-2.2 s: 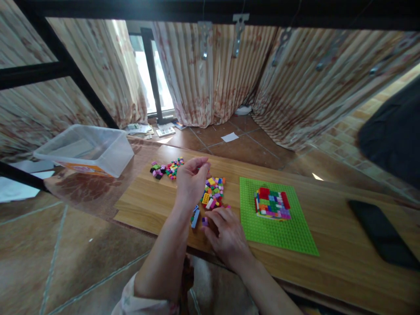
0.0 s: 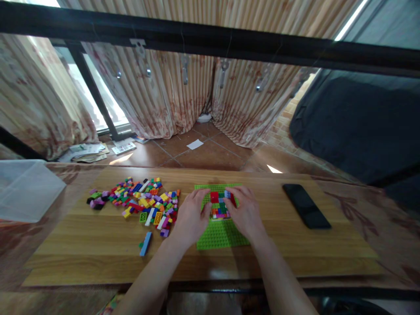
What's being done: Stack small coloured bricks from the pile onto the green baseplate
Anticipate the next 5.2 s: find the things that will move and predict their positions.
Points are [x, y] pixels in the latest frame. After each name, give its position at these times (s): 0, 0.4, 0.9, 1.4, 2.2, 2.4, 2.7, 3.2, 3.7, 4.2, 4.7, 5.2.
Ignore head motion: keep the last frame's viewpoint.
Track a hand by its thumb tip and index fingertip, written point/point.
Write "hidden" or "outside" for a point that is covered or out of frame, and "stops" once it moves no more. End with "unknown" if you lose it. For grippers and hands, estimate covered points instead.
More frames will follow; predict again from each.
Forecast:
left hand: [208, 203]/[211, 192] [212, 208]/[215, 196] [212, 209]/[216, 196] [212, 210]/[215, 197] [213, 211]/[215, 197] [213, 212]/[215, 197] [214, 211]/[215, 197] [165, 182]/[165, 174] [144, 180]/[144, 175] [137, 182]/[137, 176] [118, 181]/[118, 176] [121, 181]/[119, 177]

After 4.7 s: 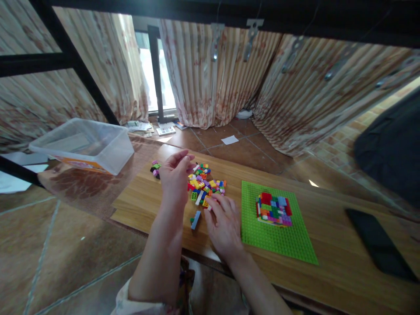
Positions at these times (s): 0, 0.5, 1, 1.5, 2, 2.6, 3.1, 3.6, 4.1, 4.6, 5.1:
lime green brick: [194, 196] [191, 197] [182, 197] [182, 197] [182, 197] [202, 203] [271, 191] [278, 193] [277, 192] [276, 193] [273, 194]
left hand: [192, 156]/[190, 152] [196, 157]/[191, 153] [180, 156]/[177, 153] [180, 157]/[178, 152] [184, 157]/[181, 154] [187, 158]/[184, 154] [246, 185]/[246, 183] [256, 203]/[261, 192] stops
right hand: [208, 210]/[204, 200] [190, 203]/[192, 200] [190, 203]/[186, 195] [179, 207]/[179, 212] [207, 203]/[202, 200] [202, 206]/[198, 200] [275, 196]/[270, 190] [282, 195]/[275, 192] [280, 194]/[272, 191] [281, 194]/[272, 191] [278, 196]/[270, 191]

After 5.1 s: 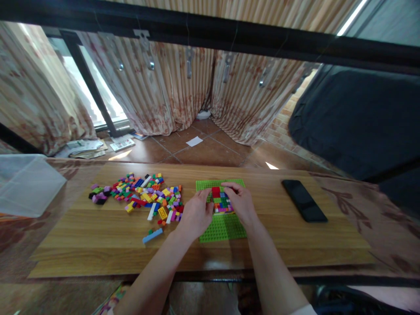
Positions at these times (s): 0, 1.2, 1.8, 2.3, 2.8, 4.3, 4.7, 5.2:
narrow white brick: [169, 216] [169, 216] [169, 216] [169, 216] [171, 219] [184, 194] hidden hidden
small pink brick: [173, 217] [173, 217] [173, 217] [173, 217] [173, 220] [191, 202] [188, 201] [192, 204]
left hand: [210, 203]/[213, 191] [208, 206]/[213, 190] [206, 204]/[210, 191] [160, 190]/[167, 189] [163, 191]/[169, 186] [187, 200]/[186, 192] [192, 204]/[191, 199] [194, 200]/[193, 199]
right hand: [226, 189]/[220, 186] [224, 188]/[224, 186] [226, 185]/[227, 185] [242, 182]/[240, 181] [171, 227]/[167, 215] [192, 201]/[190, 197] [190, 205]/[189, 196] [194, 203]/[196, 201]

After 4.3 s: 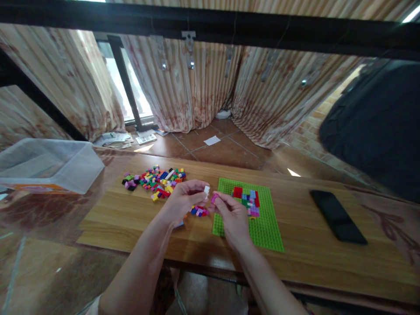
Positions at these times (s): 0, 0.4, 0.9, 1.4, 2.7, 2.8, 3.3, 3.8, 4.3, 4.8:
left hand: [212, 196]/[210, 188] [216, 201]/[214, 195] [218, 197]/[216, 196] [214, 193]/[212, 190] [216, 195]/[213, 192] [216, 195]/[212, 192] [216, 195]/[213, 191] [215, 195]/[212, 191] [217, 195]/[214, 193] [226, 198]/[223, 197]
right hand: [216, 198]/[213, 194] [213, 201]/[211, 192] [218, 200]/[219, 198] [256, 193]/[250, 191] [245, 193]/[237, 190] [245, 194]/[237, 189] [250, 189]/[250, 183] [245, 190]/[243, 187] [245, 190]/[242, 187] [257, 185]/[249, 184]

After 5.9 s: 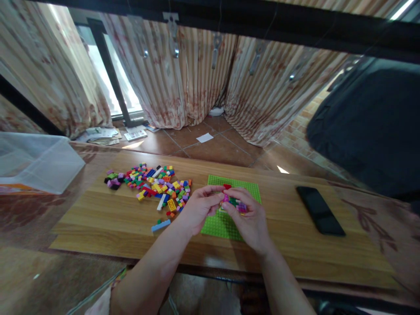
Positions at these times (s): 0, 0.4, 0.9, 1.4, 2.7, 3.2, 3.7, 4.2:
narrow white brick: hidden hidden hidden hidden hidden hidden [211, 198] [221, 204]
small pink brick: [226, 199] [238, 193] [236, 194] [240, 195] [237, 195] [239, 196] stops
left hand: [229, 196]/[227, 192] [223, 192]/[222, 192] [223, 193]/[222, 194] [222, 194]/[222, 194] [222, 194]/[221, 194] [223, 196]/[223, 196] [213, 179]/[222, 186] [218, 182]/[231, 187]
right hand: [224, 204]/[223, 194] [237, 197]/[237, 190] [234, 198]/[234, 191] [239, 193]/[238, 187] [235, 189]/[236, 183] [233, 189]/[235, 183] [273, 184]/[267, 181] [222, 206]/[218, 201]

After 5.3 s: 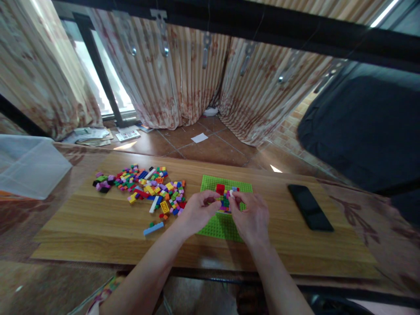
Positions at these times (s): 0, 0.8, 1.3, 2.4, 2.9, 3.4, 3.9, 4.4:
left hand: [224, 204]/[225, 201] [222, 205]/[224, 203] [222, 205]/[224, 203] [219, 199]/[219, 197] [173, 169]/[174, 169] [156, 167]/[158, 167] [151, 169]/[152, 167] [149, 170]/[151, 167]
right hand: [231, 197]/[230, 197] [230, 198]/[229, 197] [235, 195]/[232, 193] [259, 189]/[253, 185] [205, 212]/[200, 211] [185, 218]/[182, 212] [160, 231]/[157, 228] [185, 204]/[184, 199]

